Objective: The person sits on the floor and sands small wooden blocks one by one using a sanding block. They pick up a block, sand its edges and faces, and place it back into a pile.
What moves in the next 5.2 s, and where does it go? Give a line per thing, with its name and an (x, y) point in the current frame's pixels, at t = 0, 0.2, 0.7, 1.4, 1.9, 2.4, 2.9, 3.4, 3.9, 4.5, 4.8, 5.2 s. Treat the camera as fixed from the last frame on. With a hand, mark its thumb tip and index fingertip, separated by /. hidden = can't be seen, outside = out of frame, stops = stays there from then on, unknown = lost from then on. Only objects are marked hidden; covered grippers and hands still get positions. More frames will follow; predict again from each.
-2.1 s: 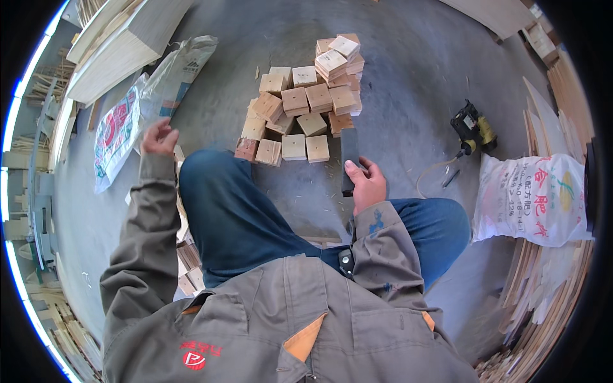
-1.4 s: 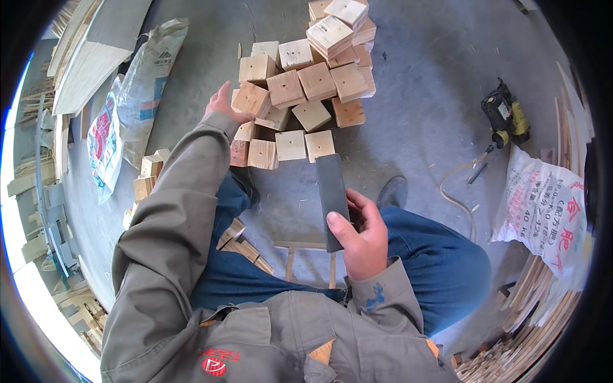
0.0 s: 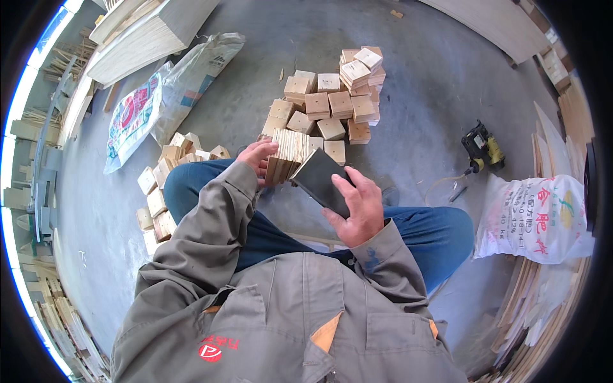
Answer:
dark gray sanding block: (324, 182) (325, 181) (326, 177) (364, 159) (365, 160) (360, 157) (339, 171) (335, 170) (335, 163) (327, 168) (342, 157) (344, 164)
tan layered plywood block: (286, 157) (289, 166) (291, 168) (302, 173) (306, 177) (313, 182) (307, 186) (303, 173) (304, 171) (299, 165) (307, 169) (304, 163)
left hand: (276, 144)/(272, 142) (277, 154)/(276, 153) (284, 159)/(286, 155) (287, 167)/(296, 153) (289, 173)/(298, 157) (302, 184)/(303, 158) (304, 191)/(301, 160) (304, 191)/(297, 148) (308, 190)/(299, 146) (297, 167)/(286, 149) (301, 171)/(291, 149) (297, 166)/(287, 148)
right hand: (329, 212)/(339, 176) (331, 210)/(336, 180) (331, 203)/(341, 173) (354, 176)/(372, 155) (353, 176)/(370, 153) (351, 175)/(368, 151) (335, 193)/(346, 166) (335, 184)/(349, 162) (329, 181)/(345, 157) (328, 192)/(335, 163) (334, 181)/(348, 154) (338, 185)/(350, 160)

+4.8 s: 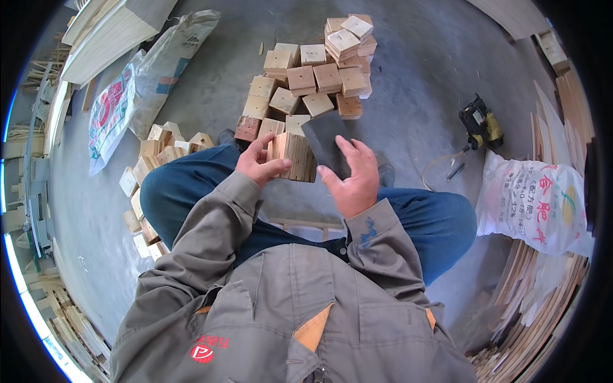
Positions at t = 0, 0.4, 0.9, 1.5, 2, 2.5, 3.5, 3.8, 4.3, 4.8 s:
dark gray sanding block: (330, 145) (333, 151) (341, 148) (324, 144) (328, 141) (321, 145) (360, 138) (354, 134) (346, 151) (346, 148)
tan layered plywood block: (292, 157) (289, 151) (293, 155) (292, 159) (300, 165) (295, 162) (307, 169) (304, 164) (302, 160) (309, 167)
left hand: (285, 161)/(273, 134) (280, 156)/(269, 133) (282, 160)/(271, 134) (287, 164)/(277, 135) (292, 169)/(283, 142) (290, 165)/(279, 141) (294, 174)/(287, 140) (296, 179)/(283, 133) (295, 186)/(285, 131) (299, 194)/(291, 139)
right hand: (323, 172)/(338, 141) (328, 175)/(340, 146) (335, 170)/(348, 142) (320, 172)/(333, 141) (320, 166)/(335, 137) (314, 173)/(326, 143) (342, 153)/(361, 131) (342, 151)/(362, 128) (345, 163)/(354, 141) (343, 162)/(353, 140)

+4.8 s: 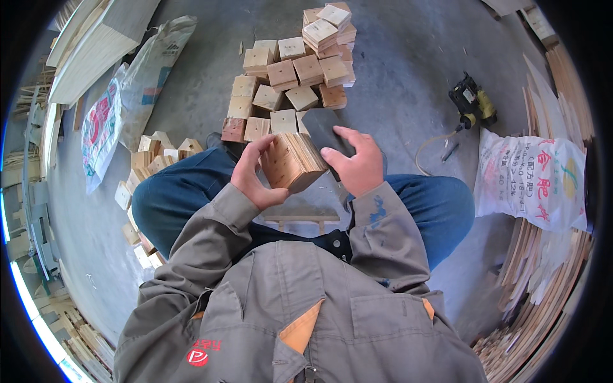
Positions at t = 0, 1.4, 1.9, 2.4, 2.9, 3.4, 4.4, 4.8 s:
dark gray sanding block: (329, 140) (313, 131) (297, 131) (300, 126) (328, 134) (317, 132) (326, 141) (292, 137)
tan layered plywood block: (292, 163) (264, 131) (267, 136) (263, 134) (263, 125) (280, 136) (263, 131) (259, 140)
left hand: (285, 192)/(271, 136) (246, 140)/(267, 130) (256, 137)/(276, 127) (247, 136)/(268, 128) (228, 129)/(269, 122) (249, 136)/(260, 125) (240, 140)/(260, 121) (248, 143)/(263, 128)
right hand: (326, 154)/(335, 131) (308, 147)/(328, 117) (294, 162)/(313, 122) (293, 158)/(313, 120) (324, 142)/(334, 126) (316, 143)/(322, 119) (321, 146)/(335, 130) (292, 163)/(306, 128)

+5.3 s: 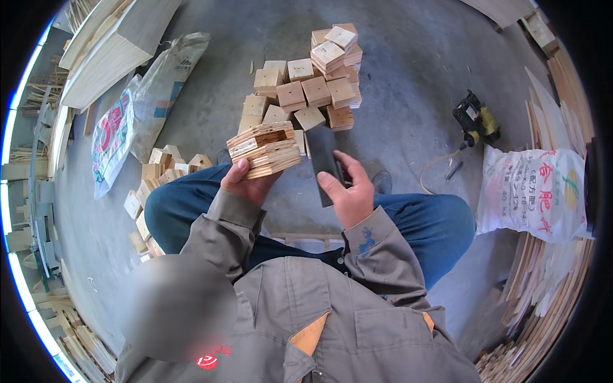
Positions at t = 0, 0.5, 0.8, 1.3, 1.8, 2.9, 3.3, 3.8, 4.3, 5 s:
dark gray sanding block: (325, 166) (306, 169) (312, 168) (339, 157) (331, 164) (342, 159) (340, 165) (350, 170) stops
tan layered plywood block: (263, 149) (261, 148) (265, 146) (266, 147) (264, 148) (93, 228) (180, 303) (211, 269) (197, 251) (197, 251)
left hand: (243, 160)/(262, 136) (251, 159)/(261, 137) (251, 158)/(264, 135) (245, 156)/(262, 137) (242, 158)/(261, 139) (89, 248)/(93, 221) (183, 301)/(188, 291) (221, 261)/(225, 259) (205, 259)/(216, 261) (218, 256)/(228, 253)
right hand: (322, 178)/(335, 155) (305, 186)/(321, 159) (309, 185)/(325, 159) (331, 170)/(348, 150) (322, 174)/(339, 154) (341, 161)/(348, 148) (340, 167)/(346, 155) (348, 172)/(359, 159) (346, 176)/(357, 163) (346, 177)/(356, 163)

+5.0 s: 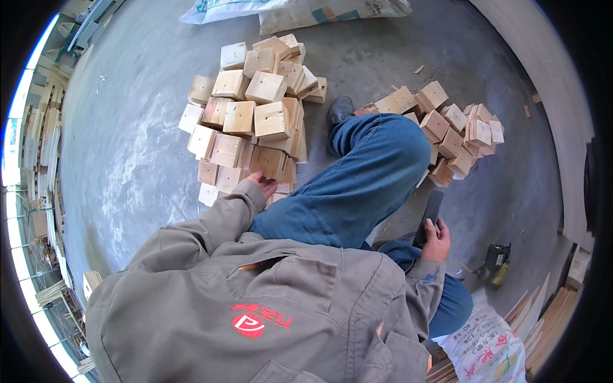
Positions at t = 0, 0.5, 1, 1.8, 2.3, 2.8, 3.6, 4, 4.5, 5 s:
dark gray sanding block: (429, 218) (432, 214) (457, 221) (449, 213) (442, 209) (439, 206) (442, 207) (440, 211) (437, 208) (436, 203)
reddish-topped plywood block: (366, 110) (366, 110) (366, 110) (366, 110) (361, 122) (358, 131) (368, 131) stops
left hand: (259, 168)/(267, 174) (265, 150)/(271, 155) (359, 13)/(364, 12) (363, 103)/(357, 95) (356, 114)/(352, 105) (354, 128)/(355, 113) (363, 127)/(367, 118) (362, 127)/(365, 104) (349, 134)/(359, 106) (352, 128)/(363, 114)
right hand: (429, 222)/(437, 217) (429, 218)/(439, 214) (455, 225)/(459, 221) (450, 219)/(451, 214) (444, 212)/(442, 211) (442, 209)/(439, 209) (444, 211)/(443, 208) (440, 216)/(443, 212) (439, 212)/(438, 210) (439, 206)/(437, 205)

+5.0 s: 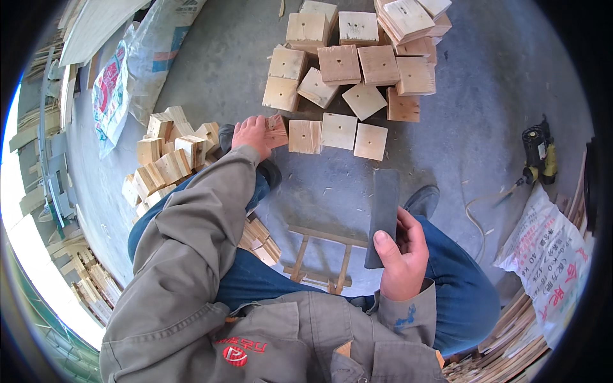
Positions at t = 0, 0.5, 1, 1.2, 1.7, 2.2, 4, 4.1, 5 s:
dark gray sanding block: (383, 218) (388, 219) (393, 223) (389, 226) (379, 251) (371, 244) (395, 250) (402, 241) (417, 265)
reddish-topped plywood block: (274, 131) (269, 128) (351, 271) (351, 284) (359, 284) (346, 275) (350, 224) (348, 224) (342, 255)
left hand: (264, 146)/(262, 120) (264, 147)/(251, 103) (329, 280)/(313, 179) (339, 297)/(303, 200) (354, 306)/(335, 225) (345, 297)/(326, 211) (351, 239)/(337, 178) (348, 237)/(335, 176) (336, 282)/(328, 183)
right hand: (380, 235)/(393, 208) (385, 236)/(403, 208) (406, 228)/(402, 203) (397, 230)/(386, 207) (400, 239)/(379, 213) (387, 226)/(368, 208) (382, 268)/(416, 239) (391, 256)/(422, 230) (407, 291)/(434, 242)

